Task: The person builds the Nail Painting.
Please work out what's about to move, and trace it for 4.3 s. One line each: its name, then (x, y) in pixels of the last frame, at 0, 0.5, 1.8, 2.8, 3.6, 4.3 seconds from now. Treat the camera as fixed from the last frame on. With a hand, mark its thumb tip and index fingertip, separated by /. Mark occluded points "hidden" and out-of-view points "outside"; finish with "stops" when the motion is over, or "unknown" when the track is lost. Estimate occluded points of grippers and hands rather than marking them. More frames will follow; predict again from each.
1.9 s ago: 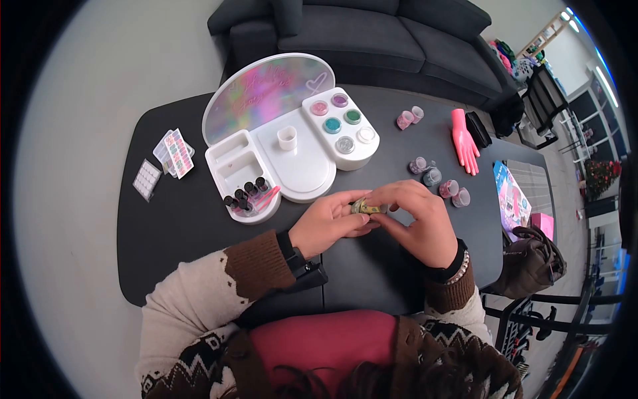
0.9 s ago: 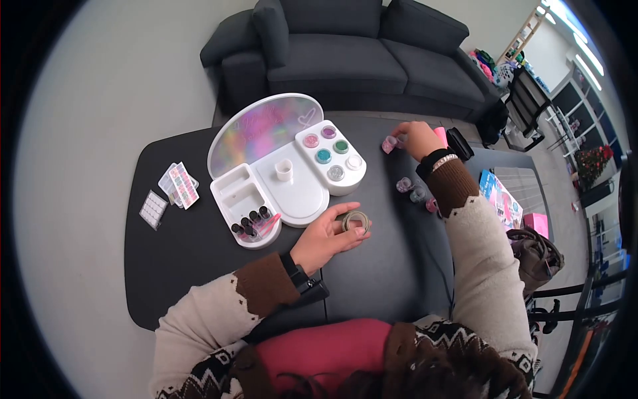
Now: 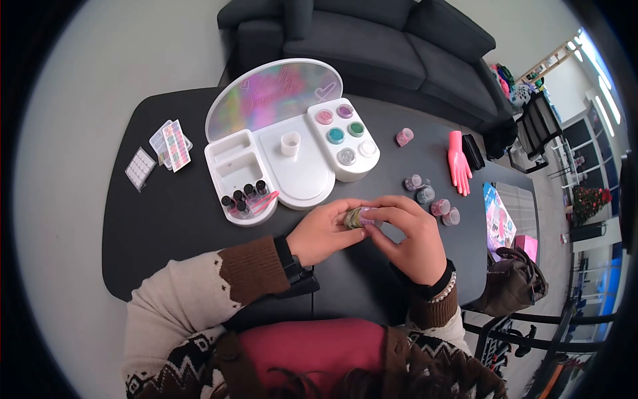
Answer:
right hand: (372, 227)/(368, 212) (370, 227)/(375, 215) (374, 231)/(378, 225) (374, 238)/(375, 231) (371, 237)/(369, 226) (368, 231)/(377, 219)

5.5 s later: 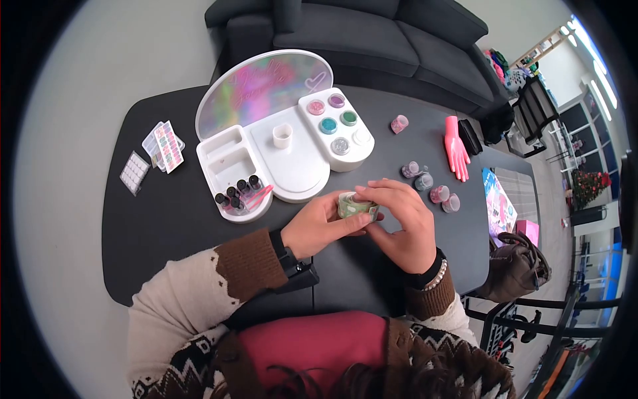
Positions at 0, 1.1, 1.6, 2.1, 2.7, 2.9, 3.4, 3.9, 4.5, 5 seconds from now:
green patterned nail foil roll: (356, 206) (348, 217) hidden hidden (348, 219) stops
pink patterned nail foil roll: (399, 124) (402, 124) (364, 208) (340, 217) (335, 220) (333, 224) (337, 229) (343, 239) (352, 216) (353, 215)
left hand: (364, 213)/(371, 199) (360, 228)/(361, 186) (344, 182)/(364, 170) (328, 207)/(336, 183) (311, 196)/(315, 167) (323, 210)/(323, 176) (333, 231)/(326, 174) (331, 230)/(333, 184) (317, 210)/(325, 189) (312, 208)/(325, 191)
right hand: (368, 217)/(360, 187) (398, 123)/(397, 116) (370, 217)/(374, 185) (350, 221)/(351, 203) (364, 247)/(363, 240) (334, 256)/(334, 242) (371, 252)/(363, 239) (352, 249)/(352, 228) (364, 218)/(355, 208) (356, 219)/(357, 205)

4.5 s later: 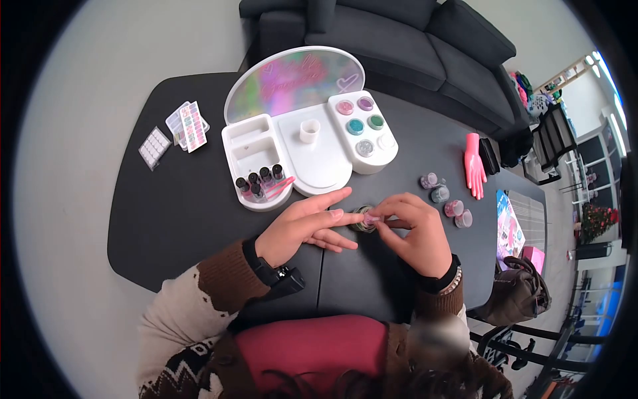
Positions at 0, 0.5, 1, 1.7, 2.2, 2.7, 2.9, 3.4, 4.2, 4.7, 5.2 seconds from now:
green patterned nail foil roll: (363, 221) (363, 221) (366, 217) (302, 167) (244, 154) (254, 158) stops
white floral nail foil roll: (464, 218) (464, 218) (464, 218) (464, 218) (464, 218) (463, 216) (463, 215) (397, 191) (376, 200) (376, 216) (382, 218)
left hand: (337, 207)/(346, 188) (332, 204)/(345, 190) (332, 198)/(348, 187) (295, 179)/(290, 124) (242, 164)/(243, 130) (218, 121)/(236, 105) (367, 192)/(378, 188) (386, 190)/(390, 188) (372, 203)/(375, 188) (370, 222)/(374, 206) (373, 227)/(379, 207)
right hand: (380, 221)/(373, 210) (372, 221)/(375, 207) (376, 231)/(379, 222) (372, 236)/(375, 224) (377, 233)/(377, 220) (462, 206)/(473, 190) (466, 216)/(475, 204) (415, 203)/(437, 178) (387, 214)/(408, 182) (392, 228)/(415, 188) (393, 235)/(420, 196)

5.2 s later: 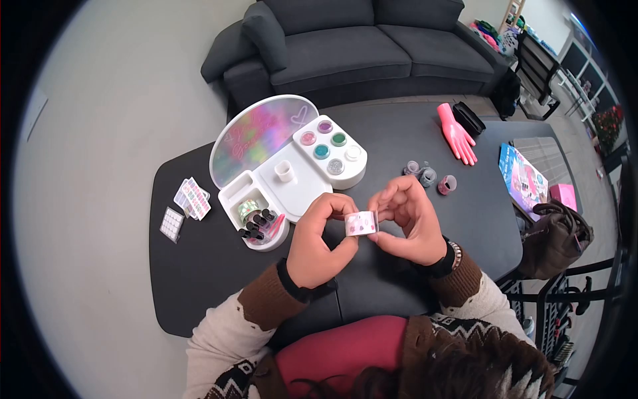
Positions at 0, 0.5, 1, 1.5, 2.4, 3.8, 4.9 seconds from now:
white floral nail foil roll: (361, 223) (360, 208) (357, 202) (355, 206) (357, 215) (356, 218) (369, 244)
coral pink nail foil roll: (447, 185) (447, 185) (447, 185) (448, 185) (379, 209) (369, 220) hidden
light blue nail foil roll: (427, 177) (427, 177) (427, 177) (427, 177) (427, 177) (427, 177) (440, 171)
left hand: (354, 234)/(350, 215) (361, 223)/(352, 190) (356, 218)/(351, 193) (350, 212)/(350, 199) (360, 219)/(354, 213) (359, 219)/(354, 216) (365, 243)/(359, 231)
right hand: (371, 235)/(382, 193) (374, 214)/(384, 180) (370, 217)/(381, 188) (442, 188)/(453, 173) (381, 220)/(377, 209) (373, 229)/(370, 215) (432, 174)/(437, 155)

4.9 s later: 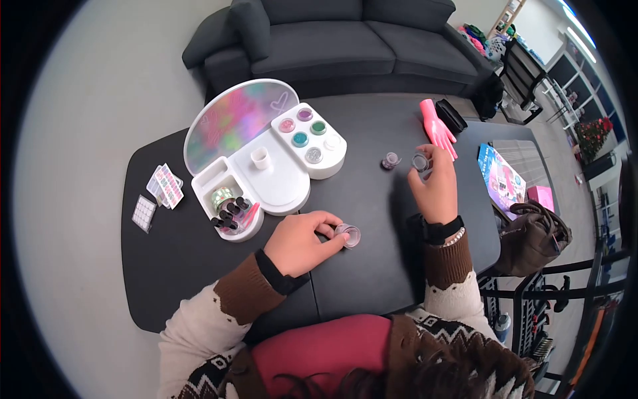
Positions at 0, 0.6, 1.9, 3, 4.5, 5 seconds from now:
light blue nail foil roll: (422, 165) (356, 216) (330, 213) (345, 231) (342, 229) hidden
left hand: (343, 234)/(336, 222) (344, 217)/(349, 190) (319, 188)/(314, 160) (345, 242)/(336, 181) (319, 197)/(331, 189) (320, 200)/(331, 192)
right hand: (413, 167)/(419, 149) (352, 226)/(350, 203) (346, 235)/(345, 229) (351, 233)/(344, 226) (350, 233)/(344, 217) (391, 168)/(388, 149)

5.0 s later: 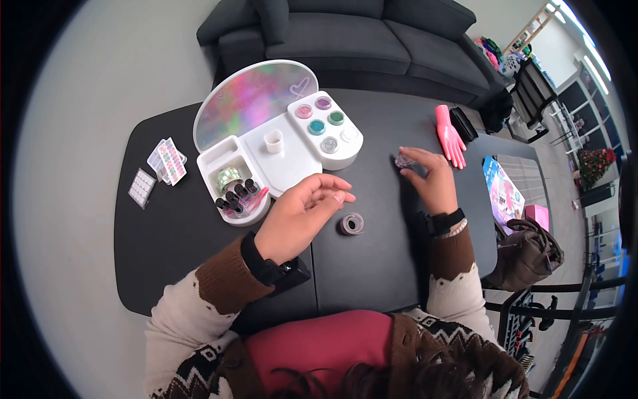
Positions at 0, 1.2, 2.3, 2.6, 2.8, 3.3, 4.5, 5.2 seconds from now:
purple nail foil roll: (404, 161) (363, 224) (358, 215) (352, 247) (353, 239) (356, 221) (354, 222) (347, 221)
left hand: (335, 192)/(346, 185) (360, 235)/(360, 223) (357, 218)/(354, 209) (353, 253)/(344, 242) (357, 236)/(352, 227) (341, 226)/(340, 208) (339, 230)/(339, 217) (338, 224)/(339, 215)
right hand: (404, 168)/(404, 149) (379, 198)/(375, 200) (377, 230)/(367, 205) (363, 250)/(342, 235) (362, 237)/(355, 221) (362, 226)/(353, 211) (359, 226)/(354, 212) (354, 223)/(353, 214)

